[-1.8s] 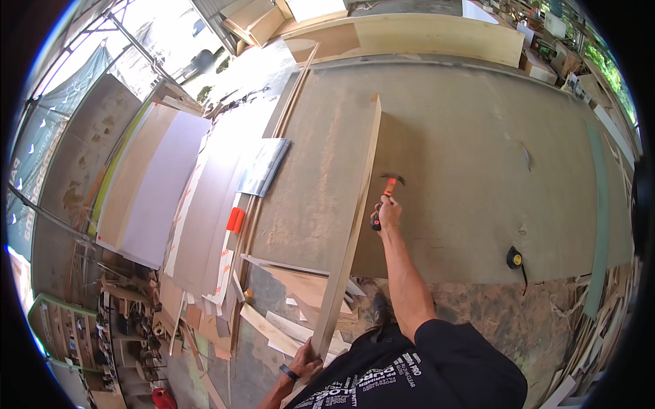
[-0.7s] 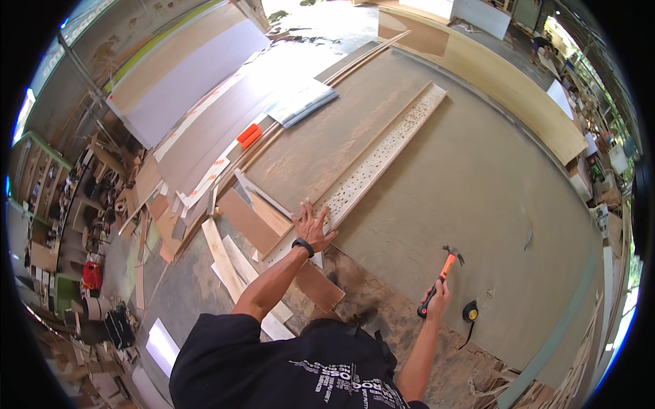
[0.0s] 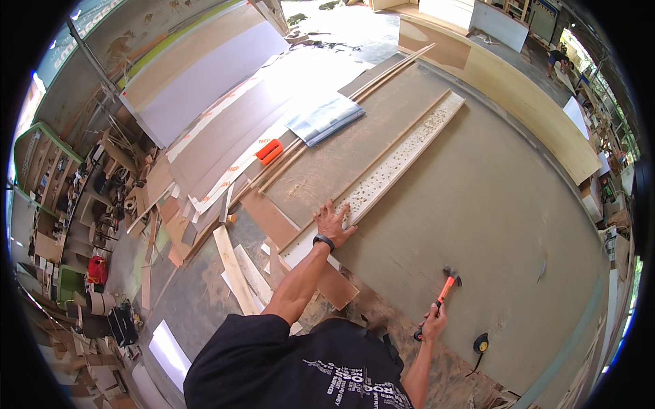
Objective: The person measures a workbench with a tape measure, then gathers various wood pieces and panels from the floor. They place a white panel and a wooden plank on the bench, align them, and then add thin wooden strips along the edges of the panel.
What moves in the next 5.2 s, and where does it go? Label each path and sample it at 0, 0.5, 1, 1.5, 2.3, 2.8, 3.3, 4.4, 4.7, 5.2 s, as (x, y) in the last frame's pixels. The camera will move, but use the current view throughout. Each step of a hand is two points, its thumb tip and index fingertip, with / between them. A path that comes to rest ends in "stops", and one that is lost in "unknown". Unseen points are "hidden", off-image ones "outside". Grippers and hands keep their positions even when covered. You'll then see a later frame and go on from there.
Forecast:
long speckled white board with wooden edges: (381, 177) (368, 157) (371, 146) (356, 140) (356, 140) (356, 140) (356, 140) (356, 140) (341, 124) (343, 123)
black and yellow tape measure: (481, 344) (481, 344) (481, 344) (501, 321) (564, 310) (545, 277) (547, 277) (555, 293) stops
left hand: (354, 229)/(346, 205) (335, 210)/(328, 187) (336, 206)/(326, 180) (494, 309)/(498, 301) (420, 193)/(424, 192) (480, 227)/(491, 223) (478, 220)/(481, 221) (403, 183)/(399, 174) (294, 202)/(274, 191) (296, 195)/(282, 194)
right hand: (434, 303)/(435, 301) (429, 297)/(439, 295) (475, 344)/(495, 342) (486, 321)/(502, 309) (549, 316)/(551, 312) (534, 282)/(534, 277) (540, 281)/(540, 277) (547, 296)/(549, 291) stops

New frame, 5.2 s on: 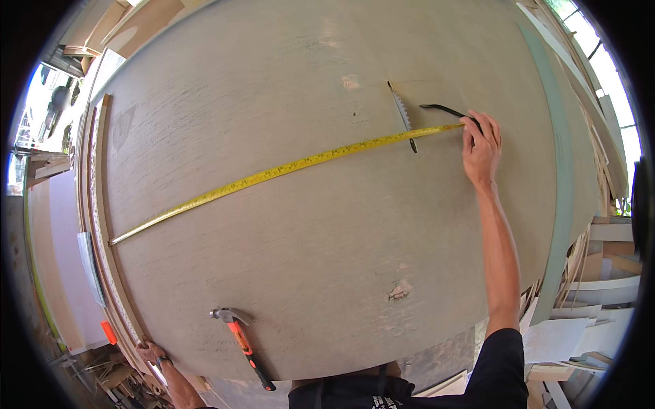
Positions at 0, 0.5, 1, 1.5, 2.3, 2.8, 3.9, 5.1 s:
left hand: (143, 335)/(140, 343) (136, 338)/(133, 341) (150, 338)/(147, 343) (149, 339)/(146, 345) (151, 336)/(149, 341) (148, 330)/(145, 335) (143, 323)/(142, 329) (193, 201)/(184, 189)

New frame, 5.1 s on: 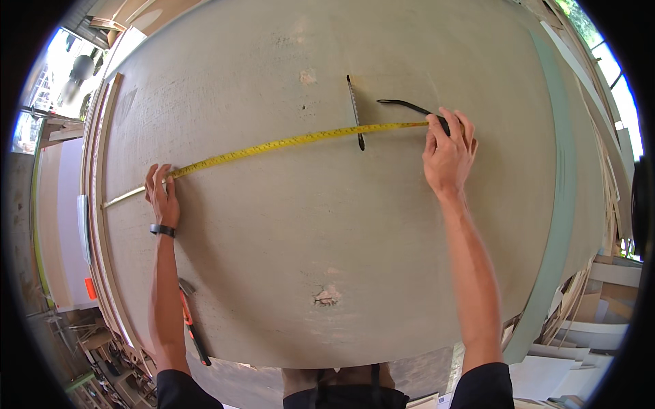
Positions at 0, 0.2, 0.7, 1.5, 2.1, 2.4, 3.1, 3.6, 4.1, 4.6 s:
orange and black claw hammer: (188, 318) (188, 318) (188, 318) (188, 318) (188, 318) (188, 318) (188, 318) (188, 318) (184, 313) (234, 287)
black and yellow tape measure: (441, 125) (441, 125) (442, 126) (441, 126) (442, 125) (437, 127) (294, 356) (153, 370) (115, 336) (103, 296)
left hand: (167, 178)/(162, 167) (170, 175)/(167, 169) (169, 174)/(166, 169) (167, 174)/(165, 170) (167, 175)/(165, 171) (170, 176)/(169, 172) (209, 316)/(214, 314) (150, 369)/(143, 349) (119, 327)/(113, 327) (110, 284)/(99, 281)
right hand: (435, 134)/(432, 120) (434, 134)/(431, 120) (435, 136)/(431, 122) (433, 135)/(431, 123) (434, 134)/(431, 123) (429, 135)/(426, 123) (293, 332)/(300, 317) (155, 354)/(159, 341) (166, 334)/(168, 318) (221, 317)/(228, 308)

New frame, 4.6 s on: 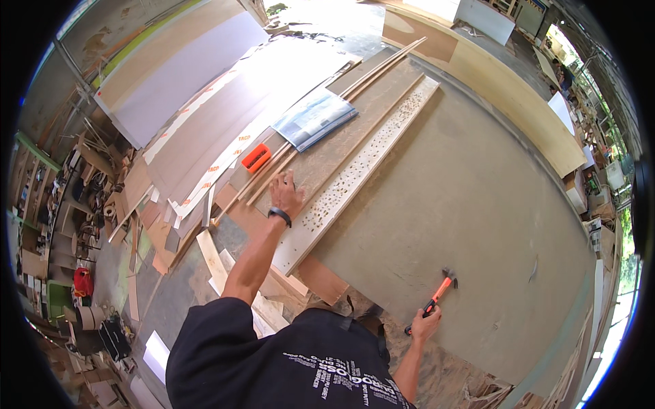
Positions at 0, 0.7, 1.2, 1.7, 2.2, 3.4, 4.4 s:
orange and black claw hammer: (435, 298) (371, 207) (363, 178) (361, 181) (401, 180) (421, 101) (407, 122)
left hand: (304, 190)/(292, 172) (338, 227)/(326, 195) stops
right hand: (420, 310)/(434, 308) (367, 228)/(378, 213) (358, 201)/(370, 185) (352, 204)/(364, 188) (386, 197)/(401, 186) (411, 115)/(422, 108) (403, 134)/(411, 127)

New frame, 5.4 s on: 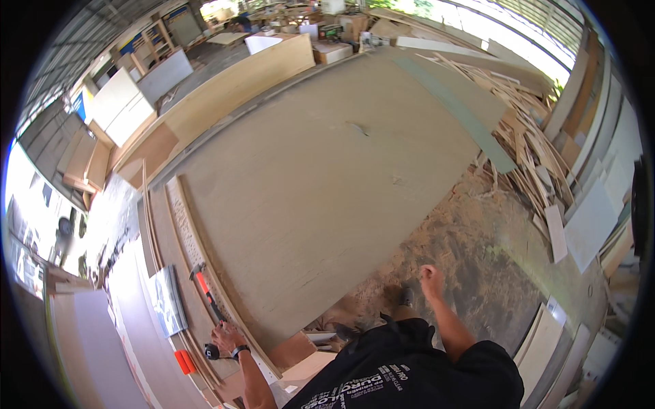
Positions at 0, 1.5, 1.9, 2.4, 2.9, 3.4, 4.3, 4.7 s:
long green laminate strip: (461, 107) (469, 105) (466, 106) (418, 136) (324, 255) (256, 268) (255, 238) (336, 171)
left hand: (224, 324)/(220, 326) (442, 170)/(440, 174) (462, 189)/(457, 192) (469, 196)/(457, 195) (398, 321)/(392, 324) (306, 356)/(306, 357) (318, 307)/(322, 311) (339, 318)/(336, 320)
right hand: (423, 268)/(423, 268) (492, 151)/(496, 149) (482, 138)/(484, 138) (455, 160)/(447, 161) (376, 272)/(366, 261) (305, 302)/(299, 286) (284, 250)/(292, 252) (395, 190)/(378, 188)

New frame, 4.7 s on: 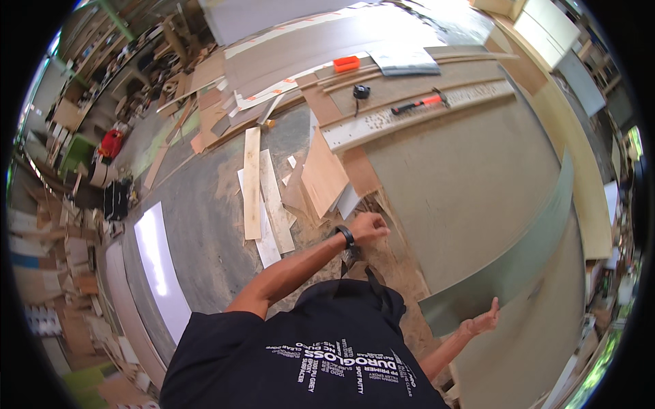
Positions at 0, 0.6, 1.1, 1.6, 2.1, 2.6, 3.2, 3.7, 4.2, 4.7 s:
long green laminate strip: (517, 261) outside outside outside hidden hidden hidden hidden hidden hidden
pale wooden plank: (252, 184) (252, 184) (252, 184) (252, 184) (252, 184) (252, 184) (252, 184) (249, 186) (254, 197) (259, 213)
left hand: (387, 231)/(382, 227) (305, 311)/(299, 312) (388, 368)/(385, 364) (355, 371)/(352, 369) (314, 385)/(310, 382) (248, 367)/(248, 368) (227, 302)/(228, 303) (233, 263)/(235, 263) stops
right hand: (492, 316)/(495, 299) outside outside outside (409, 399)/(409, 397) (379, 357)/(381, 354) (290, 271)/(298, 266) (249, 227)/(259, 218) (253, 237)/(264, 220) (262, 257)/(275, 241)

